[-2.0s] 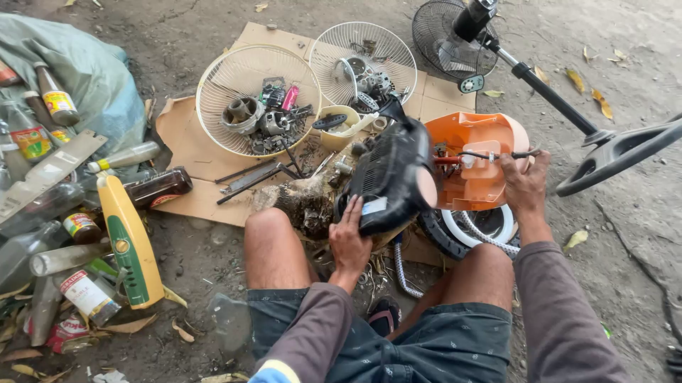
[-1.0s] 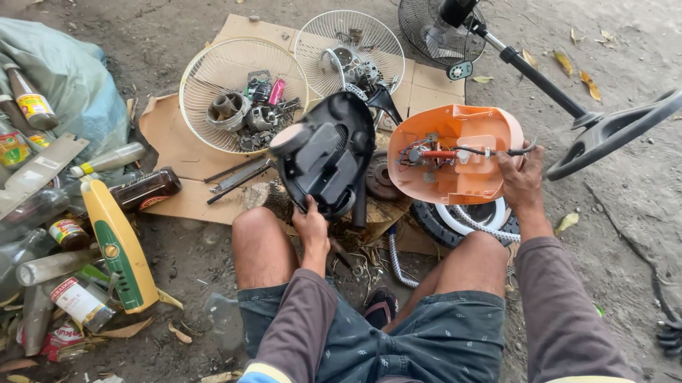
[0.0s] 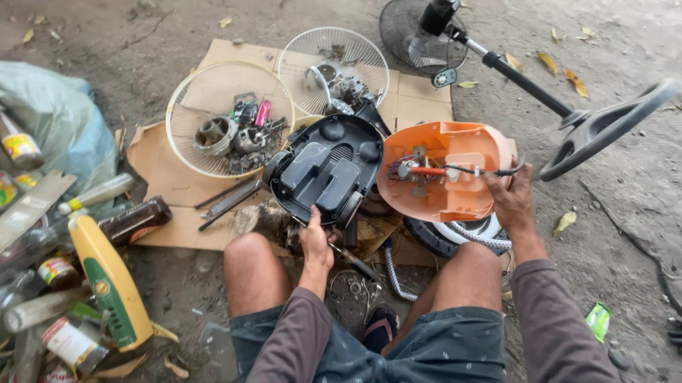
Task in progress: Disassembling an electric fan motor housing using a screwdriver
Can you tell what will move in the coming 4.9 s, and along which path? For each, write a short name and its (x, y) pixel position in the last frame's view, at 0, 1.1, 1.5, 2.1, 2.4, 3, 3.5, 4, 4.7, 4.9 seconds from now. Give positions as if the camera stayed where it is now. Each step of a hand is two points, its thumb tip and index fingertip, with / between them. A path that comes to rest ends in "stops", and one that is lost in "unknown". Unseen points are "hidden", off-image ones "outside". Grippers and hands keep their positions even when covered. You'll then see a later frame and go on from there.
black plastic base cover: (325, 170) (352, 126) (367, 131) stops
orange plastic housing with wiring: (444, 171) (451, 176) (450, 179) (455, 176) (447, 175) (414, 190) (430, 175) (427, 175) stops
long black-handled screwdriver: (347, 255) hidden hidden hidden (337, 232) (336, 217) (331, 208) (358, 198) (364, 224) (364, 219)
left hand: (312, 205)/(321, 214) (363, 124)/(353, 139) (375, 143)/(362, 154) (358, 146)/(369, 155) (312, 173)/(338, 182) (321, 174)/(348, 189) (306, 167)/(338, 176) (347, 179)/(367, 189) (367, 231)/(369, 224) (370, 222)/(368, 218)
right hand: (481, 177)/(501, 163) (492, 187)/(514, 175) (488, 174)/(510, 157) (489, 189)/(517, 155) (507, 179)/(520, 134) (473, 172)/(470, 133) (474, 148)/(466, 109) (458, 148)/(460, 115) (459, 124)/(458, 121) (456, 127)/(456, 115)

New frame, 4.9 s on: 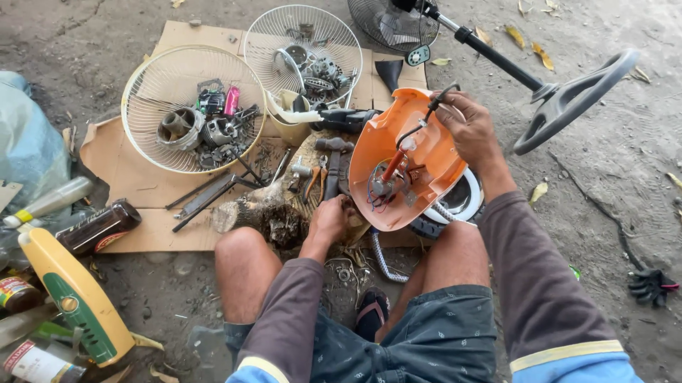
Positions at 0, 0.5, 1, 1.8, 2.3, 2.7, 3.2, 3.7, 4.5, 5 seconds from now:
orange plastic housing with wiring: (407, 160) (405, 162) (405, 159) (403, 160) (401, 164) (396, 161) (399, 156) (388, 156) (393, 163) (405, 161)
long black-handled screwdriver: (347, 212) (348, 213) (346, 192) (349, 182) (352, 179) (365, 170) (371, 165) (344, 166) (337, 165) (351, 179)
left hand: (352, 213)/(349, 209) (352, 212)/(346, 209) (355, 191)/(351, 202) (351, 203)/(343, 174) (353, 194)/(346, 175) (368, 188)/(361, 168) (373, 184)/(368, 163) (340, 181)/(339, 163) (335, 182)/(333, 164) (347, 199)/(345, 180)
right hand: (436, 110)/(436, 98) (436, 122)/(425, 103) (443, 125)/(430, 83) (425, 130)/(423, 93) (427, 129)/(434, 96) (420, 125)/(432, 97) (441, 132)/(452, 103) (399, 121)/(426, 95) (420, 131)/(439, 118) (433, 147)/(443, 142)

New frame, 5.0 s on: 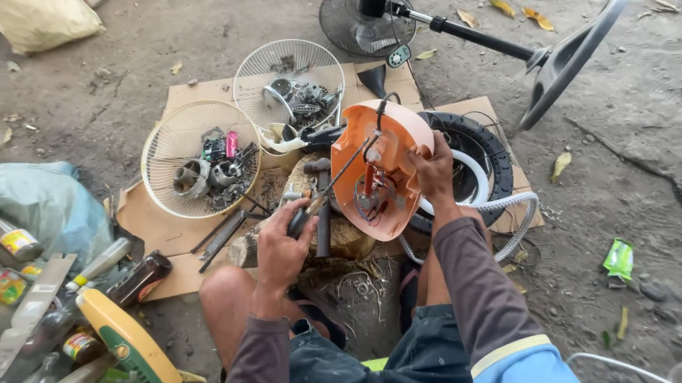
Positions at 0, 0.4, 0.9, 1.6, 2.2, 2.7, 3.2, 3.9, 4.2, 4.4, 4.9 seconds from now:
long black-handled screwdriver: (318, 201) (318, 202) (323, 196) (325, 194) (329, 186) (331, 178) stops
left hand: (317, 221)/(311, 203) (315, 214)/(311, 198) (320, 213)/(318, 195) (319, 211)/(316, 190) (315, 200)/(323, 188) (323, 200)/(320, 185) (317, 196)/(317, 184) (327, 188)/(323, 179) (336, 193)/(328, 175) (335, 192)/(327, 178) (317, 204)/(312, 178)

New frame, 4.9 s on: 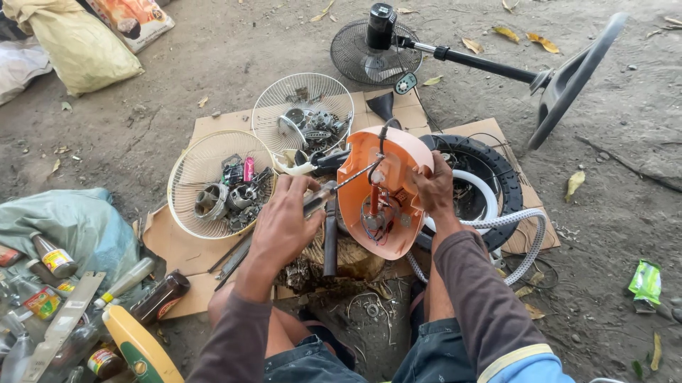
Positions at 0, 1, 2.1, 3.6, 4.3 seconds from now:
orange plastic housing with wiring: (383, 193) (388, 191) (384, 191) (389, 181) (391, 181)
left hand: (318, 212)/(315, 189) (313, 190)/(305, 184) (314, 205)/(315, 196) stops

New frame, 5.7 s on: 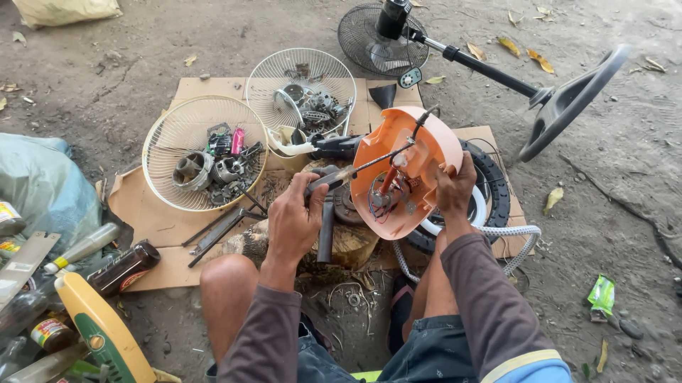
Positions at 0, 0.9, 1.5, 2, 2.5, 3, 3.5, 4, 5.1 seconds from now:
left hand: (326, 186)/(319, 178) (318, 184)/(314, 168) (323, 182)/(311, 169) (329, 186)/(321, 173) (320, 182)/(311, 167) (329, 187)/(310, 196) (332, 195)/(341, 182) (317, 187)/(315, 171) (327, 187)/(312, 172)

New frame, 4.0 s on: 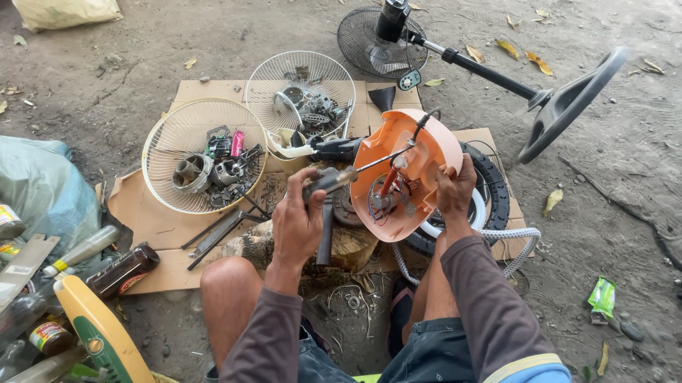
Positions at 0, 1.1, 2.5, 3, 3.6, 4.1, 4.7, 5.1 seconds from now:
left hand: (319, 188)/(317, 173) (329, 188)/(314, 173) (323, 191)/(312, 177) (323, 192)/(308, 178) (318, 190)/(324, 179) (314, 186)/(308, 204) (316, 191)/(305, 174) (319, 194)/(305, 209)

